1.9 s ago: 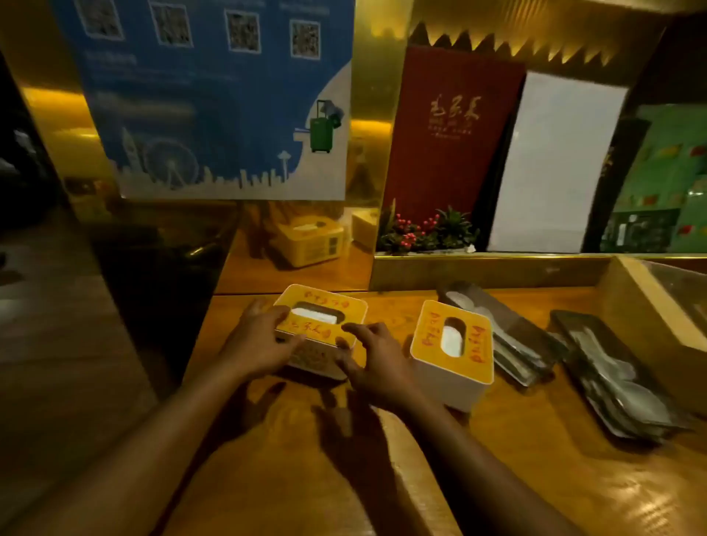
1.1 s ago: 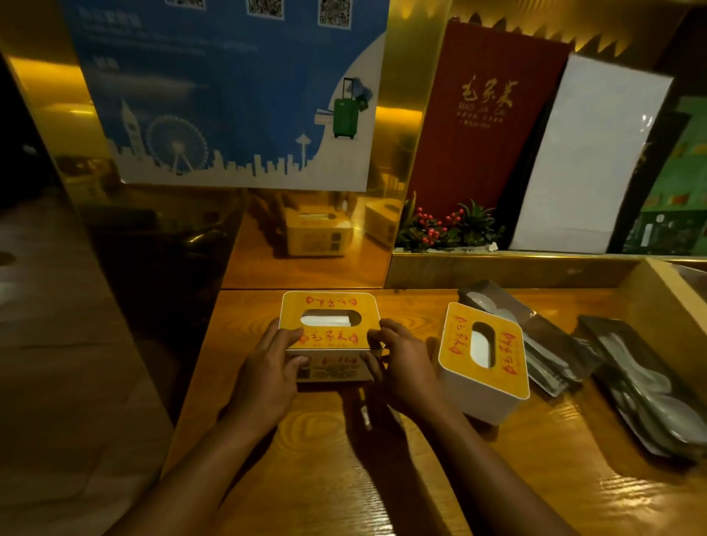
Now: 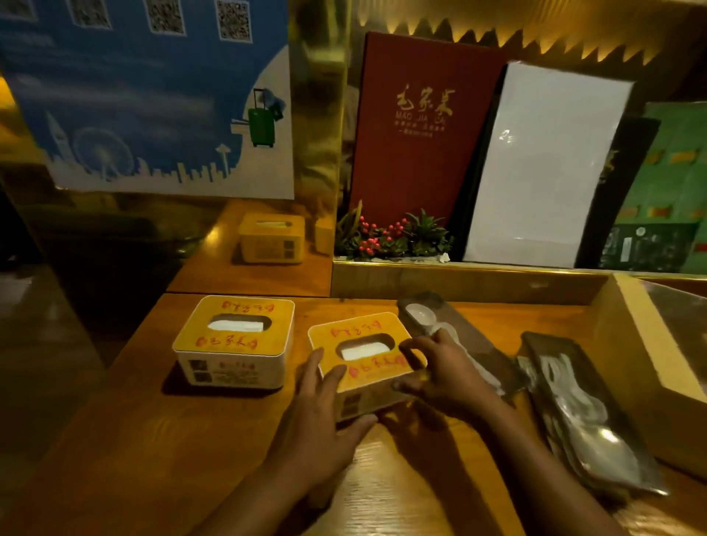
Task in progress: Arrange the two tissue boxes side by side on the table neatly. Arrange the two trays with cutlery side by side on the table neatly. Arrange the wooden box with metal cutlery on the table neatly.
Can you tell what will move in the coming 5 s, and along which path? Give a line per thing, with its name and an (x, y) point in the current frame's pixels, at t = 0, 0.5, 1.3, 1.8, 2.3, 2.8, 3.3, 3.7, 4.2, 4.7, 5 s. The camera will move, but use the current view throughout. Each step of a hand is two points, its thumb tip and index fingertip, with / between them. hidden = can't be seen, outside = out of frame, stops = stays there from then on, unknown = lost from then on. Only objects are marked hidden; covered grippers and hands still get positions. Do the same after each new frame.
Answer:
yellow-topped tissue box: (362, 361) (354, 362) (354, 358) (339, 353) stops
grey tray with white spoons and small cup: (462, 340) (462, 340) (451, 340) (461, 371) (467, 383) (454, 383) stops
grey tray with white spoons and ladle: (583, 411) (583, 411) (583, 411) (583, 411) (583, 411) (565, 397) (546, 379) (541, 378) (545, 382) (539, 380) (539, 380)
wooden cutlery box with clear lid: (657, 359) (657, 359) (657, 359) (657, 359) (657, 359) (657, 359) (657, 359) (657, 359) (657, 359) (665, 379) (645, 377)
left hand: (375, 412)/(349, 357) (331, 394)/(335, 356) (339, 389)/(331, 342) (470, 429)/(456, 383) (483, 438)/(467, 390) (613, 486)/(589, 430) (606, 470)/(567, 407) (614, 473)/(570, 409) (624, 467)/(583, 404) outside outside/(672, 360)
right hand: (393, 385)/(400, 341) (395, 386)/(397, 346) (445, 380)/(454, 328) (457, 428)/(479, 376) (532, 457)/(531, 395) (612, 471)/(597, 418) (598, 435)/(583, 388) (590, 435)/(578, 387) (619, 441)/(602, 383) outside outside

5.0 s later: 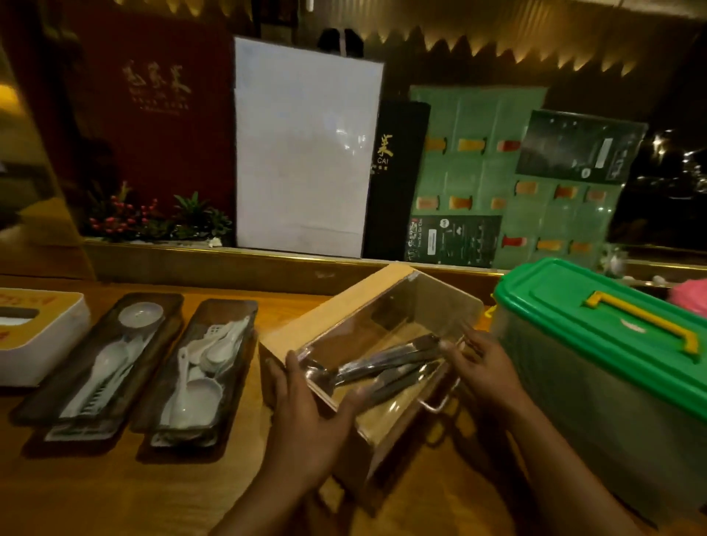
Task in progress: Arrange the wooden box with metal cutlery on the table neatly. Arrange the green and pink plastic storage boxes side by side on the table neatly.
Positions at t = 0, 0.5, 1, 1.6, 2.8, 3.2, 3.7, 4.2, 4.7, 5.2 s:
wooden cutlery box with clear lid: (370, 370) (367, 344) (361, 335) (358, 343) (335, 369) stops
storage box with green lid: (608, 370) (608, 370) (608, 370) (608, 370) (608, 370) (609, 373) (619, 372) (611, 367) (611, 369) (594, 363)
storage box with pink lid: (690, 295) (690, 295) (690, 295) (690, 295) (690, 295) (690, 295) (690, 295) (690, 295) (690, 295) outside
left hand: (362, 384)/(285, 342) (314, 333)/(293, 304) (286, 306)/(287, 283) (275, 305)/(282, 287) (370, 339)/(360, 295) outside/(619, 351) (632, 358)/(582, 315) (581, 327)/(557, 300) (586, 328)/(557, 304) outside
right hand: (439, 341)/(455, 323) (427, 340)/(443, 298) (414, 341)/(451, 302) (429, 360)/(458, 332) (655, 392)/(661, 377) outside outside outside outside outside

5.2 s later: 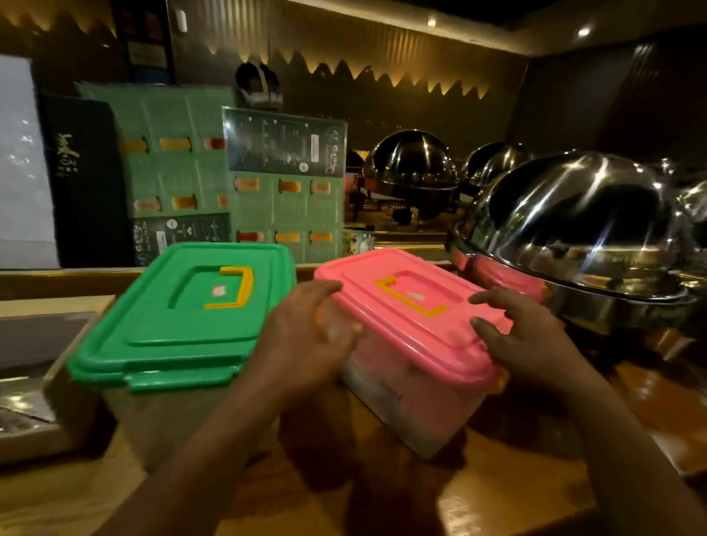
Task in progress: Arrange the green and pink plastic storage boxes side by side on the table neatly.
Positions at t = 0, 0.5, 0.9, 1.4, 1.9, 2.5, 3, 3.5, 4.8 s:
storage box with green lid: (190, 345) (190, 345) (190, 345) (190, 345) (190, 345) (190, 345) (190, 345) (221, 342) (285, 315)
storage box with pink lid: (411, 337) (423, 332) (418, 329) (420, 320) (414, 304) (410, 299) stops
left hand: (361, 328)/(343, 280) (505, 354)/(421, 296) (453, 376)/(382, 286) (441, 357)/(376, 278) (437, 329)/(382, 264) (435, 324)/(385, 264) (337, 326)/(319, 274) (162, 405)/(138, 314) (280, 345)/(228, 287)
right hand: (472, 323)/(467, 300) (517, 352)/(500, 317) (472, 357)/(483, 329) (470, 345)/(486, 307) (460, 319)/(481, 292) (451, 311)/(475, 287) (352, 328)/(355, 313) (220, 389)/(273, 335) (317, 333)/(347, 301)

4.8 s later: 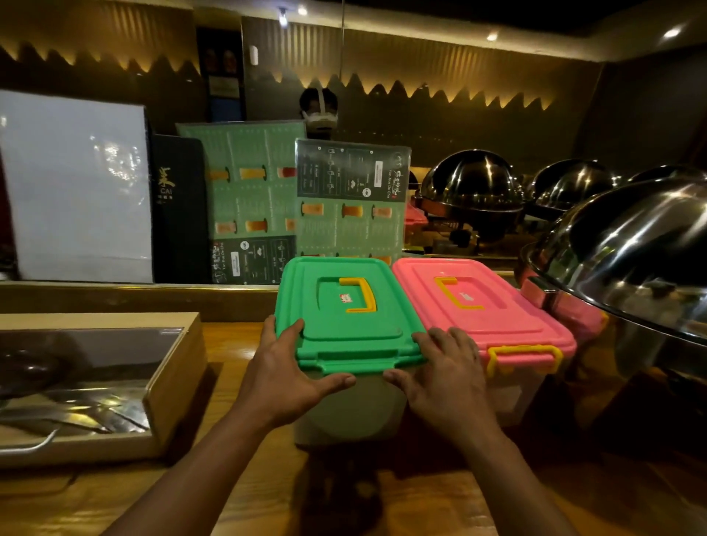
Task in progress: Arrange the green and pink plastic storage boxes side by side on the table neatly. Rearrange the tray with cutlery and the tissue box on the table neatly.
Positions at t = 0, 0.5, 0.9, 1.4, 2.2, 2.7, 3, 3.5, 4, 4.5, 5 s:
wooden cutlery box with clear lid: (88, 385) (88, 385) (88, 385) (63, 387) (160, 370) (190, 369) (192, 367) (192, 368) (191, 367) (203, 366) (203, 366)
storage box with green lid: (348, 340) (352, 340) (365, 337) stops
left hand: (355, 381)/(301, 314) (317, 379)/(284, 313) (67, 345)/(64, 314) outside (55, 394)/(66, 337) (96, 390)/(98, 334) (100, 391)/(105, 333) (96, 389)/(103, 336) (93, 388)/(101, 334) outside/(12, 346) outside
right hand: (389, 369)/(416, 335) (365, 352)/(389, 334) (161, 388)/(184, 362) (102, 401)/(156, 361) (219, 393)/(241, 365) (251, 392)/(273, 367) (257, 393)/(279, 370) (257, 387)/(277, 353) (237, 386)/(272, 352) (60, 410)/(75, 380) outside

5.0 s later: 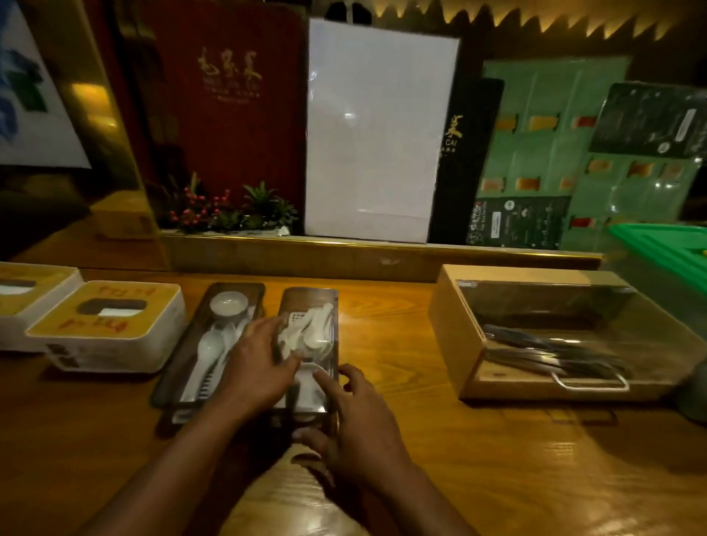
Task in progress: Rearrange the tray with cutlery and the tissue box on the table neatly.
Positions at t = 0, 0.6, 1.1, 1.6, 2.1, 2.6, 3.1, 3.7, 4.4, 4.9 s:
grey tray with white spoons and small cup: (210, 348) (210, 348) (210, 348) (210, 348) (210, 348) (221, 343) (289, 353) (354, 352) (359, 347) (359, 346)
grey tray with white spoons and ladle: (306, 351) (379, 355) (417, 350) (420, 348) stops
left hand: (302, 352)/(284, 315) (372, 372)/(360, 329) (412, 364)/(402, 322) (413, 360)/(406, 321) (370, 354)/(352, 309) (210, 354)/(201, 319) (270, 358)/(257, 315) (343, 355)/(331, 316) (348, 349)/(338, 312) (346, 347)/(331, 310)
right hand: (296, 429)/(319, 362) (399, 416)/(408, 374) (439, 401)/(451, 359) (444, 426)/(454, 379) (388, 402)/(397, 374) (195, 420)/(221, 363) (286, 416)/(304, 375) (363, 407)/(379, 366) (370, 403)/(389, 363) (372, 399)/(389, 358)

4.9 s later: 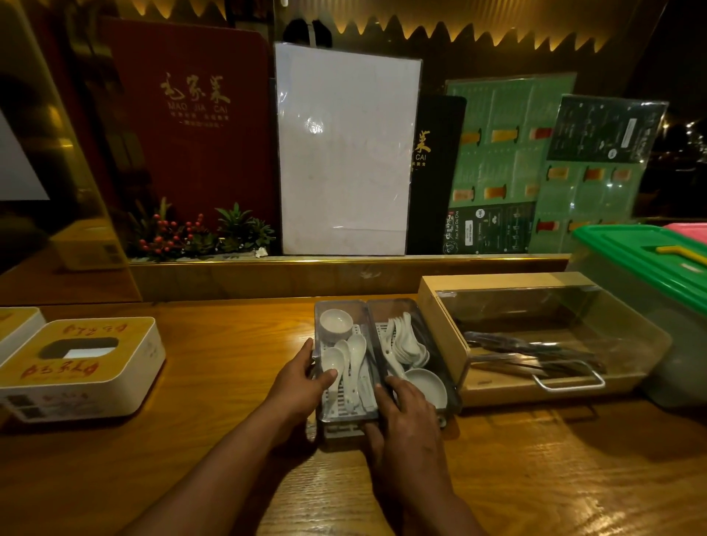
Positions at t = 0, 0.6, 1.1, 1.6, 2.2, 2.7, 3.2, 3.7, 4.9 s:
yellow-topped tissue box: (15, 327) (15, 327) (15, 327) (15, 327) (15, 327) (15, 327) (15, 327) outside (68, 327)
yellow-topped tissue box: (82, 366) (82, 366) (115, 363) (218, 344) (271, 329) stops
left hand: (333, 368)/(316, 331) (203, 360)/(198, 331) (53, 373)/(49, 348) (173, 363)/(169, 321) (240, 342)/(234, 304) (246, 343)/(239, 302) (106, 339)/(108, 310) outside (140, 339)/(129, 313)
right hand: (363, 420)/(377, 376) (230, 414)/(246, 372) (100, 390)/(123, 353) (226, 360)/(242, 337) (290, 340)/(305, 322) (292, 342)/(308, 320) (117, 357)/(131, 337) outside (176, 355)/(197, 336)

